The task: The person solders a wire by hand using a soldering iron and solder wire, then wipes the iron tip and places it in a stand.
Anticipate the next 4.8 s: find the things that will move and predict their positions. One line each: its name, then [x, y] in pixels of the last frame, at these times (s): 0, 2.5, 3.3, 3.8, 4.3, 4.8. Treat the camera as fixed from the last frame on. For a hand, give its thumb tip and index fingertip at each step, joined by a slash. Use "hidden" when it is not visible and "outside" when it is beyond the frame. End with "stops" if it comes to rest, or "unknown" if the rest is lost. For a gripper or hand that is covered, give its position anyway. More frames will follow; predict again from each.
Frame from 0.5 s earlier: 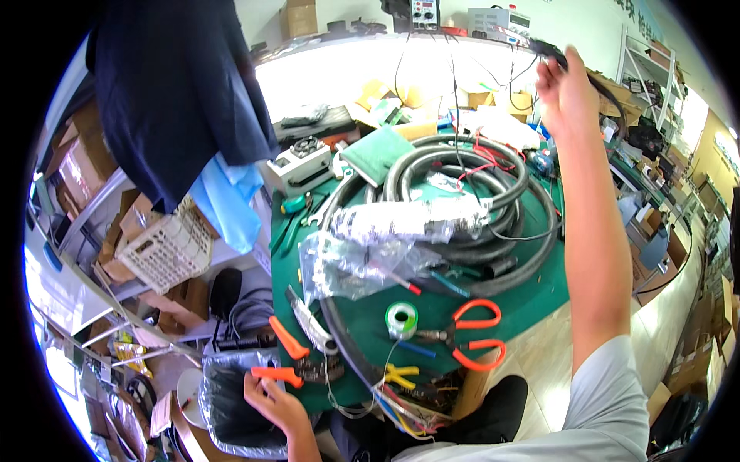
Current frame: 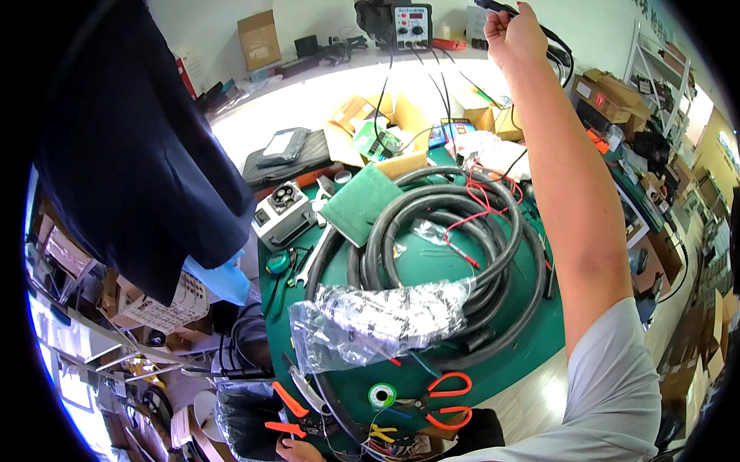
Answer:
twisted silver wire strand: [327, 441] [327, 441] [325, 432] [325, 460] [346, 461] [362, 457]
left hand: [280, 440]/[277, 439] [277, 440]/[278, 433] [314, 400]/[318, 396] [267, 434]/[262, 434] outside outside
right hand: [522, 4]/[508, 8] [478, 400]/[472, 369] outside [456, 458]/[455, 450] [431, 456]/[427, 451] [446, 448]/[442, 442]

